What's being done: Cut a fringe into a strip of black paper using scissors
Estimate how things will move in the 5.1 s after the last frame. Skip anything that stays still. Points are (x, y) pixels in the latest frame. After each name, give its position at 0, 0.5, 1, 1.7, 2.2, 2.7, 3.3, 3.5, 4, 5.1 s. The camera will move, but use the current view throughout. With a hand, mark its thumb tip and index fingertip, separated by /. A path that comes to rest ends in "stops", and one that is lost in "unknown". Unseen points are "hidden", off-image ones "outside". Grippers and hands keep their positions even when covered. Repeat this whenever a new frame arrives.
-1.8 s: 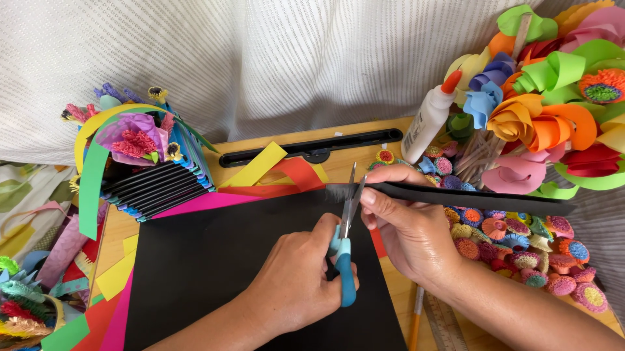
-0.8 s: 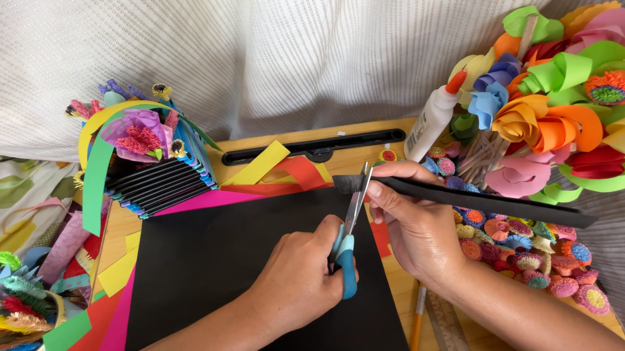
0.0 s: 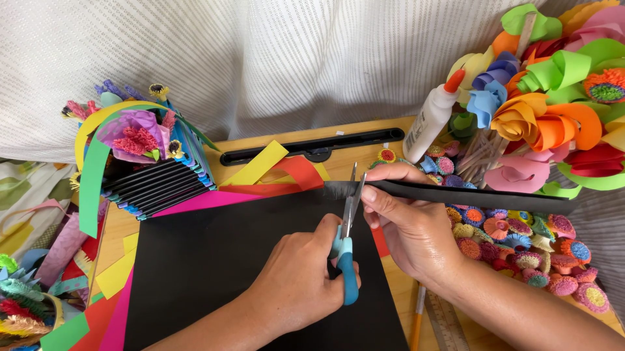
blue-handled scissors: (346, 235) (345, 233) (346, 233) (337, 228) (266, 172) (267, 160) (282, 154) (290, 163) (340, 235) (341, 226)
black paper strip: (449, 196) (452, 196) (450, 195) (464, 182) (441, 189) (435, 184) (438, 175) (448, 173) (455, 183) (439, 198)
left hand: (354, 272)/(343, 246) (350, 270)/(343, 245) (351, 271)/(342, 246) (363, 264)/(352, 226) (314, 184)/(304, 170) (315, 184)/(300, 162) (319, 188)/(304, 162) (328, 191)/(318, 170) (351, 261)/(338, 231) (353, 254)/(339, 224)
right hand: (366, 193)/(370, 178) (369, 189)/(371, 177) (369, 190)/(371, 177) (380, 178)/(380, 167) (361, 189)/(359, 176) (348, 183)/(348, 172) (349, 180)/(347, 169) (362, 170)/(361, 158) (381, 176)/(382, 161) (367, 191)/(372, 178)

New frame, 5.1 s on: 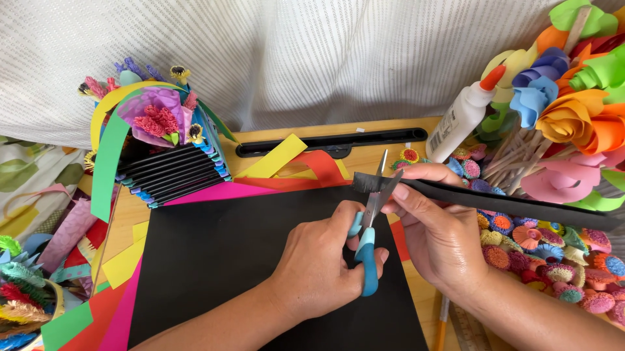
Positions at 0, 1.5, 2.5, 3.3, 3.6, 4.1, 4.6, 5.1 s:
right hand: (399, 190)/(405, 177) (394, 192)/(401, 178) (398, 190)/(408, 175) (396, 190)/(405, 177) (393, 192)/(402, 178) (390, 195)/(399, 181) (387, 197)/(398, 185) (386, 197)/(395, 184)

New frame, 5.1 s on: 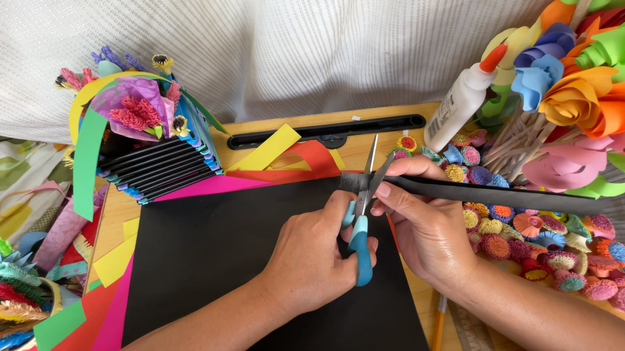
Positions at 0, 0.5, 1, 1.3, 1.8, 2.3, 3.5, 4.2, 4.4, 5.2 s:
blue-handled scissors: (359, 214) (359, 212) (364, 221) (363, 219) (364, 220) (365, 221) (363, 219) (368, 224) (368, 226) (369, 233)
black paper strip: (472, 193) (472, 193) (481, 191) (484, 188) (484, 189) (482, 189) (476, 190) (502, 185) (506, 183) (523, 177)
left hand: (372, 246)/(358, 216) (368, 245)/(355, 219) (376, 254)/(363, 219) (375, 252)/(361, 219) (374, 254)/(361, 217) (376, 253)/(363, 217) (376, 250)/(360, 218) (380, 254)/(368, 221) (382, 255)/(369, 222) (380, 257)/(371, 217)
right hand: (381, 188)/(391, 174) (381, 187)/(389, 174) (391, 180)/(398, 171) (398, 175)/(406, 163) (396, 178)/(402, 166) (396, 176)/(399, 166) (388, 185)/(396, 174) (409, 178)/(414, 160) (410, 173)/(415, 159) (419, 165)/(427, 151)

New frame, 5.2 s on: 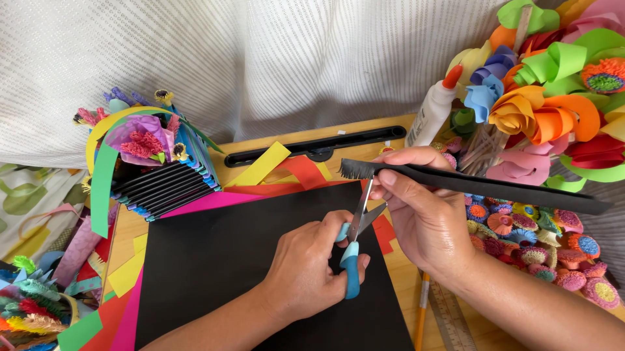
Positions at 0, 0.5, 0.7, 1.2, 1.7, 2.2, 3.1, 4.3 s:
blue-handled scissors: (352, 240) (351, 237) (353, 238) (348, 228) (348, 229) (347, 227) (346, 227) (347, 244)
black paper strip: (472, 185) (470, 187) (476, 183) (462, 188) (441, 193) (439, 190) (437, 192) (459, 186)
left hand: (363, 261)/(353, 225) (361, 258)/(350, 226) (362, 260)/(352, 227) (361, 254)/(346, 226) (360, 256)/(345, 228) (360, 256)/(344, 228) (360, 256)/(344, 228) (361, 279)/(344, 248)
right hand: (386, 178)/(392, 165) (386, 178)/(390, 166) (392, 172)/(398, 161) (382, 187)/(390, 170) (369, 193)/(378, 180) (370, 194)/(378, 181) (366, 194)/(377, 184) (383, 183)/(390, 170)

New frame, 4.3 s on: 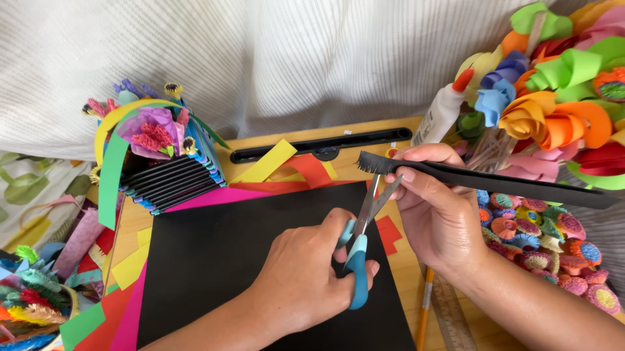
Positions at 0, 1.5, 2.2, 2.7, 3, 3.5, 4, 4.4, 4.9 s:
blue-handled scissors: (359, 233) (345, 229) stops
black paper strip: (482, 181) (461, 190) (462, 195) (459, 194) (459, 195) (456, 196) (456, 195) (457, 195) (463, 193)
left hand: (373, 269)/(356, 237) (362, 268)/(340, 239) (363, 269)/(343, 236) (363, 270)/(345, 233) (363, 267)/(343, 233) (358, 265)/(345, 232) (355, 263)/(347, 232) (355, 264)/(346, 230) (355, 270)/(338, 231)
right hand: (402, 174)/(411, 161) (376, 185)/(385, 172) (375, 194)/(386, 178) (375, 195)/(386, 178) (372, 195)/(382, 180) (369, 197)/(380, 182) (370, 196)/(380, 180) (370, 196)/(378, 180) (382, 187)/(389, 174)

